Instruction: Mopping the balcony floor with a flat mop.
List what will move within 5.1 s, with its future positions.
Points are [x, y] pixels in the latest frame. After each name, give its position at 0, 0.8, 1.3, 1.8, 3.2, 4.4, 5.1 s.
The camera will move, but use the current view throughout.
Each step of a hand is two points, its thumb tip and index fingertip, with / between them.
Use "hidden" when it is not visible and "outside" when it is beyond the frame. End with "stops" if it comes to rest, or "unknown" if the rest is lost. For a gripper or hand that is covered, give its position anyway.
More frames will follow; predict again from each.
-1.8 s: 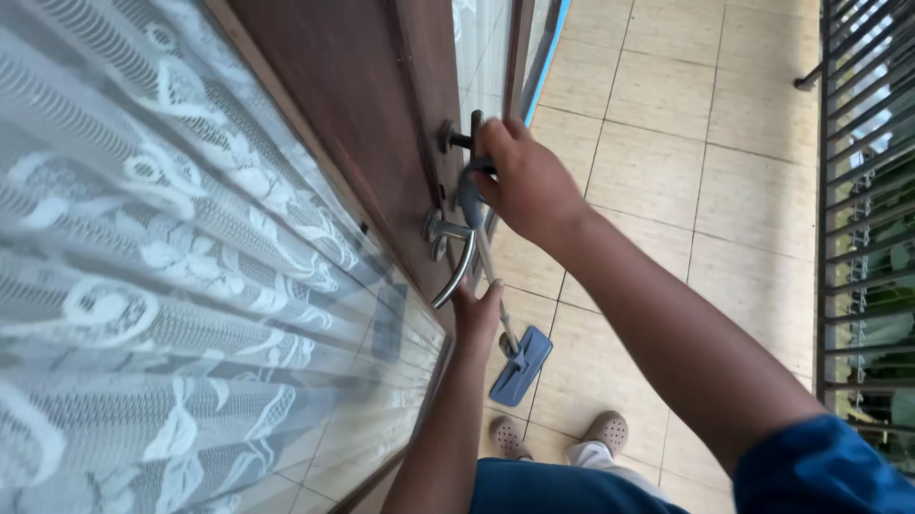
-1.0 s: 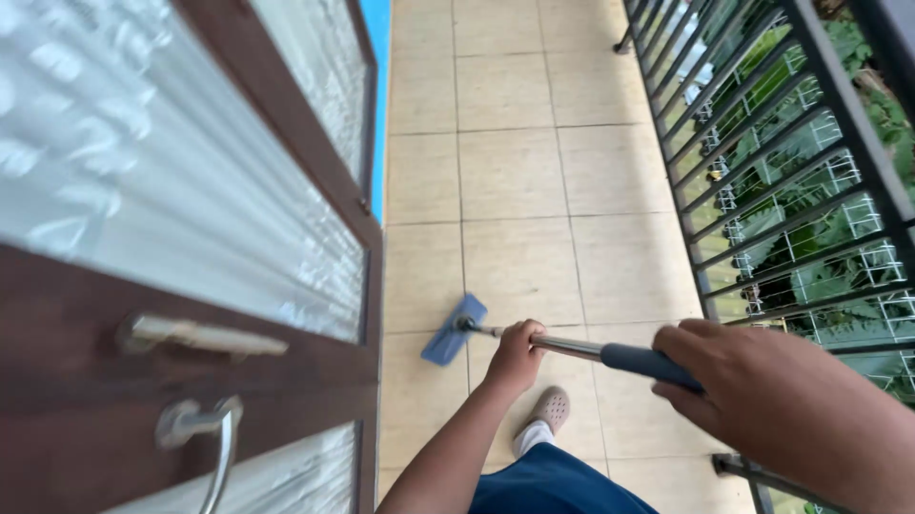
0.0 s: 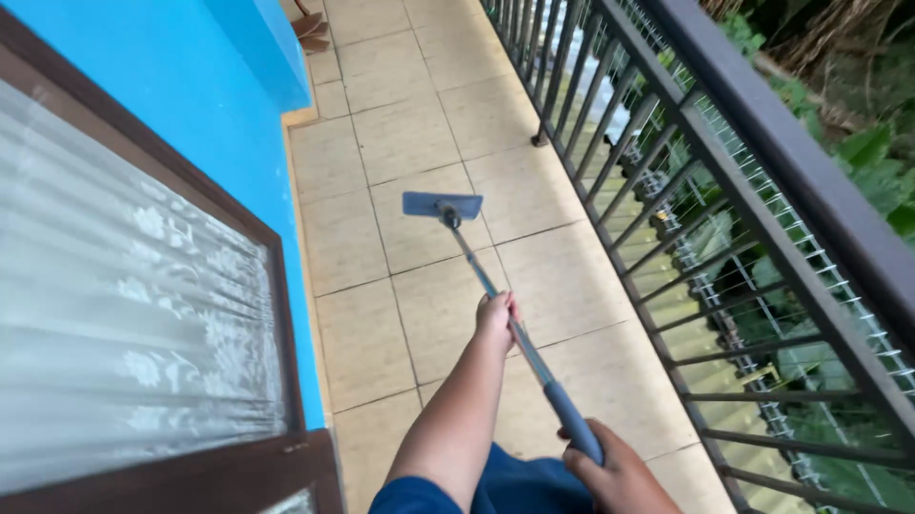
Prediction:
blue flat mop with metal pole: [483, 278] [457, 103] [455, 14] outside outside outside outside
left hand: [508, 293]/[507, 298] [488, 142]/[488, 142] [485, 58]/[486, 58] [471, 1]/[469, 2] outside outside outside
right hand: [569, 453]/[561, 431] [523, 159]/[516, 163] [503, 38]/[501, 49] outside/[488, 4] outside outside outside

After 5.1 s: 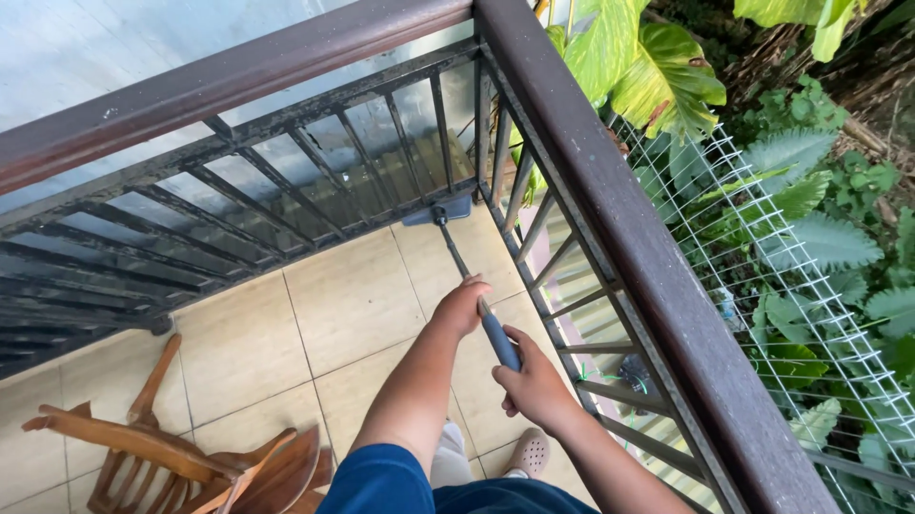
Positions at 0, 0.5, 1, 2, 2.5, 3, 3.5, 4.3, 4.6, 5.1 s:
blue flat mop with metal pole: [462, 266] [484, 313] [457, 264] [477, 289] [499, 297] [495, 278] [484, 316] [444, 320] [450, 369] [451, 333]
left hand: [490, 305]/[492, 291] [540, 386]/[542, 368] [492, 312]/[502, 301] [512, 338]/[507, 333] [523, 350]/[544, 333] [514, 320]/[533, 308] [508, 372]/[515, 365] [481, 360]/[488, 363] [513, 411]/[494, 424] [510, 348]/[512, 346]
right hand: [501, 370]/[502, 329] [556, 469]/[556, 403] [498, 364]/[507, 327] [536, 429]/[521, 372] [561, 448]/[553, 381] [544, 411]/[531, 362] [566, 471]/[535, 420] [523, 459]/[497, 414] outside/[533, 480] [551, 419]/[533, 391]

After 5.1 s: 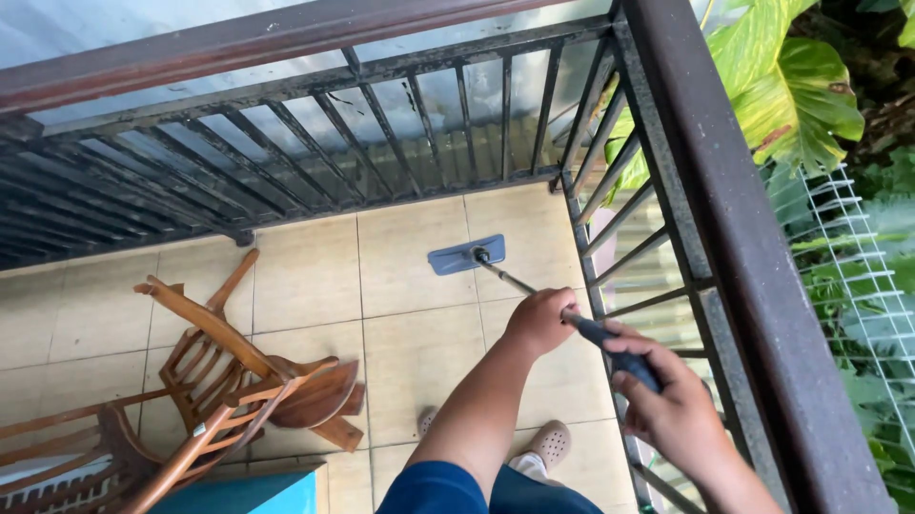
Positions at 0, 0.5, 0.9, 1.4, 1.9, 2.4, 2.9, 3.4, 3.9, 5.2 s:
blue flat mop with metal pole: [520, 287] [482, 298] [450, 241] [430, 307] [408, 291] [395, 280] [387, 296] [383, 319] [401, 350] [408, 320]
left hand: [572, 316]/[573, 315] [523, 356]/[513, 361] [478, 296]/[486, 297] [477, 361]/[487, 355] [447, 340]/[460, 340] [439, 332]/[441, 323] [432, 349]/[432, 342] [442, 373]/[427, 374] [452, 403]/[455, 409] [460, 381]/[452, 370]
right hand: [618, 379]/[604, 350] [534, 470]/[537, 409] [475, 360]/[473, 325] [506, 443]/[488, 396] [465, 410]/[452, 380] [445, 392]/[442, 350] [438, 414]/[439, 368] [436, 467]/[437, 397] [467, 501]/[450, 428] [467, 469]/[444, 414]

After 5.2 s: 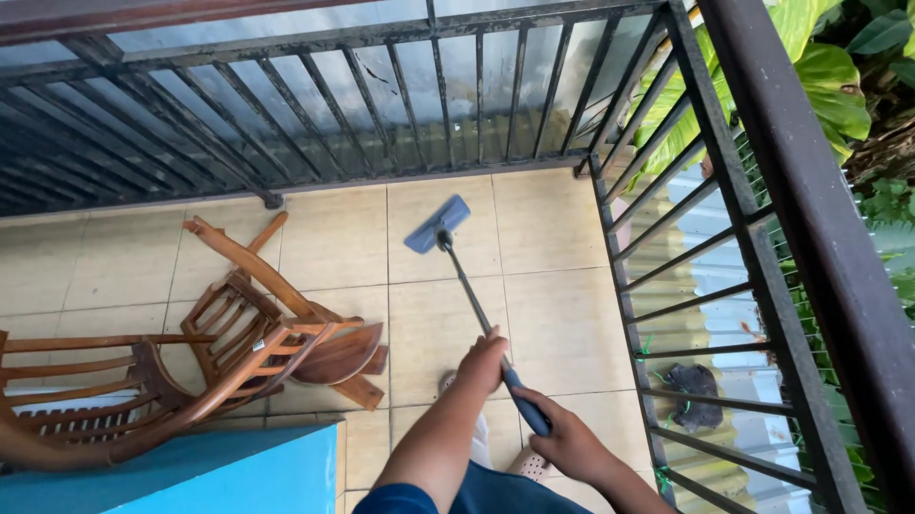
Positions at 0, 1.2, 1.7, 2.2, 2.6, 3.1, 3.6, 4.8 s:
blue flat mop with metal pole: [472, 297] [552, 332] [556, 336] [553, 342] [580, 341] [571, 300] [616, 325] [636, 341]
left hand: [511, 364]/[503, 353] [575, 386]/[596, 387] [580, 379]/[585, 365] [551, 410]/[572, 392] [589, 386]/[614, 375] [566, 362]/[590, 357] [625, 395]/[652, 397] [643, 424]/[653, 427]
right hand: [539, 443]/[514, 389] [620, 498]/[601, 435] [629, 491]/[607, 426] outside/[569, 462] [627, 506]/[619, 432] [599, 458]/[587, 400] [660, 502]/[661, 441] [666, 513]/[665, 454]

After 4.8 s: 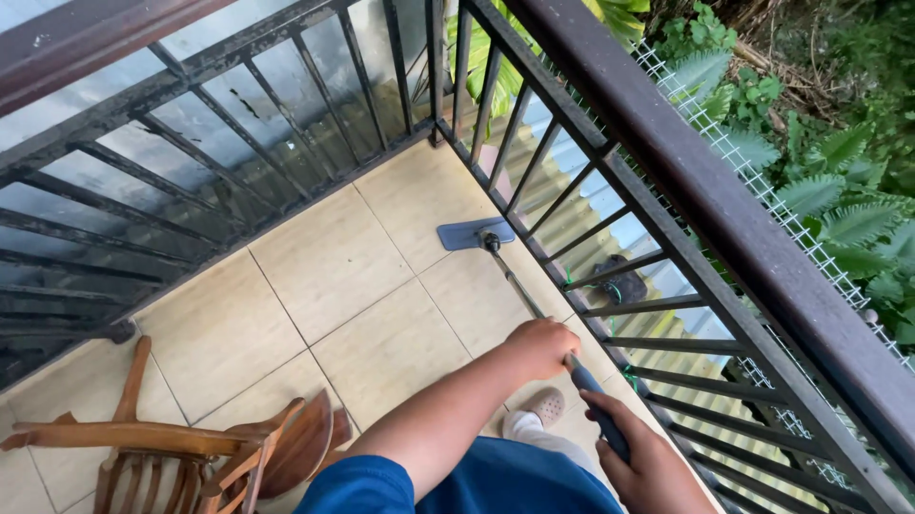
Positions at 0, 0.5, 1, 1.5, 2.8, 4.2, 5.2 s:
blue flat mop with metal pole: [523, 293] [525, 284] [534, 319] [492, 320] [401, 410] [348, 423] [377, 401]
left hand: [564, 361]/[574, 358] [548, 340]/[560, 334] [582, 382]/[583, 380] [522, 366]/[527, 359] [467, 447]/[472, 431] [424, 447]/[430, 437] [445, 399]/[443, 378]
right hand: [602, 446]/[582, 391] [592, 440]/[580, 370] [675, 487]/[631, 426] [627, 481]/[571, 413] outside outside [503, 509]/[456, 461]

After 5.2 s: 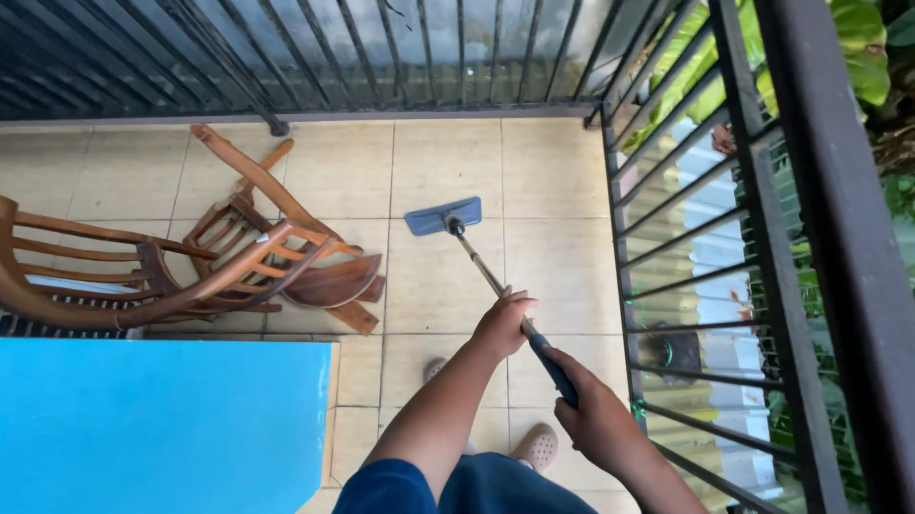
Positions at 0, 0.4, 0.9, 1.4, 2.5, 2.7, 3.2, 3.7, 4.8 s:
blue flat mop with metal pole: [489, 276] [561, 319] [561, 271] [638, 330] [661, 306] [662, 280] [562, 325] [464, 298] [478, 382]
left hand: [530, 319]/[537, 303] [603, 382]/[614, 364] [591, 320]/[592, 301] [673, 398]/[684, 395] [647, 373]/[669, 376] [672, 334]/[671, 331] [597, 390]/[597, 390] [508, 345]/[499, 339] [523, 445]/[530, 444]
right hand: [570, 407]/[544, 351] [652, 496]/[621, 458] [632, 408]/[619, 362] outside/[702, 460] [683, 473]/[684, 422] [698, 422]/[697, 374] [653, 505]/[631, 448] [545, 436]/[515, 396] outside/[566, 494]

